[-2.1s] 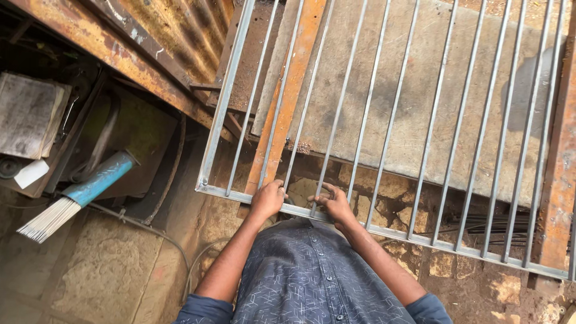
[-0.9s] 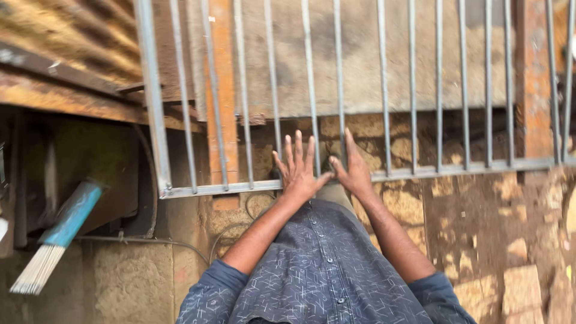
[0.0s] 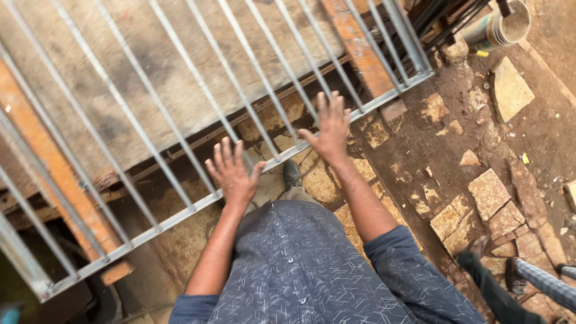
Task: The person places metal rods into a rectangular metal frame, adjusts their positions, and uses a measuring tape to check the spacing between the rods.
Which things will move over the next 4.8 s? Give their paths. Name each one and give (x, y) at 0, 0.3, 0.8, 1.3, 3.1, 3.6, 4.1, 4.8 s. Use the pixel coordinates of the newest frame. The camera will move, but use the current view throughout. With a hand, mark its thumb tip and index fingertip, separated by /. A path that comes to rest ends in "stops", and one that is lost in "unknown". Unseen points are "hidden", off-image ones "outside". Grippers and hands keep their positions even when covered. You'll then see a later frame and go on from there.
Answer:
thin square metal rod: hidden hidden hidden hidden (470, 6) (477, 23) (448, 106) (540, 49)
left hand: (263, 164)/(239, 141) (253, 156)/(224, 140) (254, 155)/(225, 141) (252, 151)/(220, 140) unknown
right hand: (297, 133)/(324, 94) (319, 126)/(349, 88) (334, 120)/(363, 85) (388, 92)/(395, 76) (445, 13)/(473, 3) (451, 31)/(486, 15) (445, 94)/(438, 98) outside

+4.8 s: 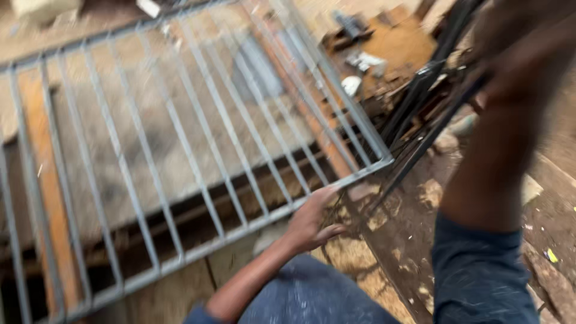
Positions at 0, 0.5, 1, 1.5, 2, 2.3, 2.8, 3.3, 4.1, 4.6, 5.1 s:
thin square metal rod: (441, 126) (361, 120) (199, 84) (194, 122) (199, 151) (202, 161) (199, 130) stops
white and green tape measure: (351, 86) (351, 86) (351, 86) (351, 86) (351, 86) (351, 86) (351, 86) (351, 86) (351, 86) (364, 74) (361, 100)
left hand: (341, 228)/(331, 188) (249, 233)/(246, 232) (208, 205)/(219, 208) (207, 188)/(218, 196) (199, 182)/(200, 182) (203, 195)/(200, 188) (203, 204)/(193, 201) (209, 216)/(200, 213) (213, 227)/(201, 224) (212, 220)/(199, 221) (204, 216)/(193, 212)

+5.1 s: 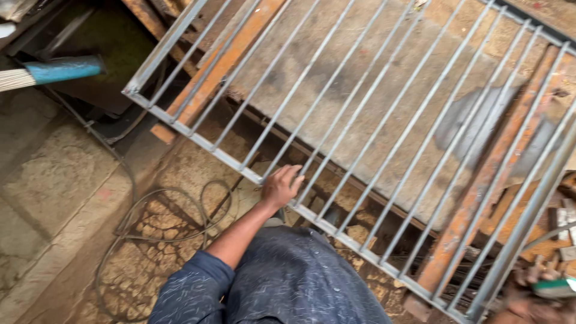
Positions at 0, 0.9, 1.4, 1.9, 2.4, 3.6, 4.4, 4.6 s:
white and green tape measure: (554, 288) (366, 259) (356, 237) (353, 241) (322, 210) (247, 179) (320, 180) (317, 179)
left hand: (302, 179)/(297, 166) (284, 154)/(253, 116) (281, 157)/(255, 125) (295, 166)/(281, 148) (306, 196)/(299, 179) (299, 184)/(293, 183) (306, 190)/(296, 187) (305, 187)/(296, 186)
right hand: (559, 287)/(549, 270) (466, 298)/(454, 275) (393, 253)/(393, 242) (369, 246)/(378, 232) (325, 212)/(334, 198) (332, 190)/(327, 176) (352, 200)/(342, 187) (352, 201)/(342, 187)

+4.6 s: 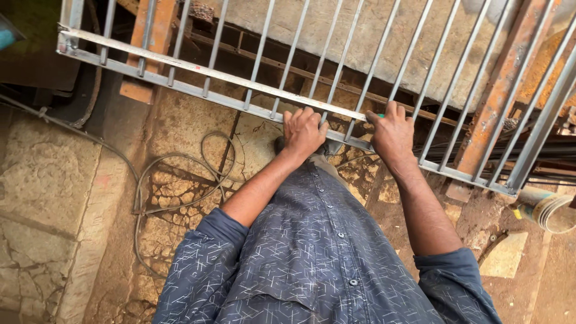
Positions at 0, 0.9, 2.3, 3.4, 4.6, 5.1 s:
white and green tape measure: (381, 120) (381, 119) (326, 135) (282, 100) (363, 156) (437, 162)
left hand: (326, 125)/(317, 126) (317, 121)/(310, 130) (333, 109)/(335, 108) (299, 112)/(290, 101) (375, 133)/(363, 133) (356, 131)/(346, 125)
right hand: (383, 126)/(369, 114) (385, 124)/(370, 114) (322, 154)/(339, 119) (329, 180)/(332, 150) (346, 174)/(374, 137) (421, 161)/(420, 148)

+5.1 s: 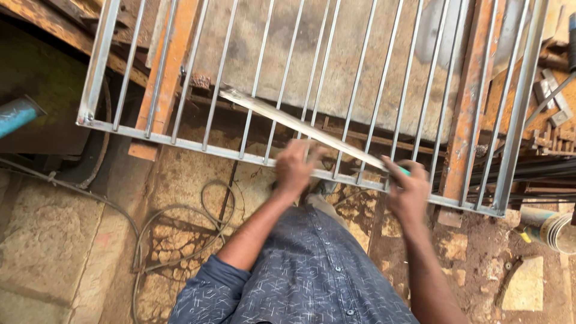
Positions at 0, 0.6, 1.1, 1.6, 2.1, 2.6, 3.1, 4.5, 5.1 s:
thin square metal rod: (316, 63) (313, 52) (303, 52) (296, 60) (288, 87) (285, 100) (283, 94) stops
thin square metal rod: (289, 63) (289, 63) (289, 63) (289, 63) (289, 63) (269, 103) (268, 96) (255, 92) (255, 92)
white and green tape measure: (402, 174) (467, 187) (468, 182) (459, 174) (442, 166) stops
left hand: (325, 153)/(316, 148) (296, 151)/(286, 151) (288, 147)/(277, 149) (283, 150)/(276, 155) (284, 160)/(275, 160) (279, 158)/(273, 152) (274, 157)/(271, 152) (273, 147)/(262, 139) (271, 153)/(260, 156)
right hand: (389, 175)/(385, 162) (456, 187)/(453, 176) (458, 183)/(453, 171) (454, 180)/(442, 167) (440, 171)/(426, 162) (433, 175)/(424, 165) (432, 174)/(423, 165) (435, 172)/(425, 164) (439, 174)/(425, 162)

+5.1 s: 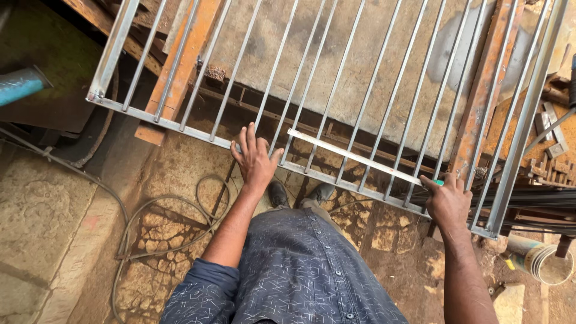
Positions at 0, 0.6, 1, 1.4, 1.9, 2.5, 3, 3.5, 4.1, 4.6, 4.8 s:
thin square metal rod: (276, 65) (274, 61) (280, 64) (276, 81) (275, 91) (272, 75) (268, 68) (266, 70) (263, 87) stops
thin square metal rod: (300, 67) (295, 63) (294, 66) (290, 81) (286, 92) (289, 73) (289, 73) (289, 73) (286, 90) stops
white and green tape measure: (437, 185) (435, 182) (431, 182) (426, 182) (421, 180) (424, 178) stops
left hand: (277, 149)/(266, 151) (271, 144)/(261, 149) (265, 140)/(260, 145) (268, 142)/(262, 147) (266, 140)/(258, 141) (256, 133)/(248, 134) (250, 130)/(241, 130) (259, 135)/(246, 133) (272, 144)/(263, 144) (273, 145)/(264, 146) (271, 139)/(260, 139)
right hand: (436, 191)/(423, 178) (435, 189)/(421, 177) (430, 189)/(417, 177) (423, 188)/(411, 178) (422, 189)/(406, 177) (423, 186)/(409, 174) stops

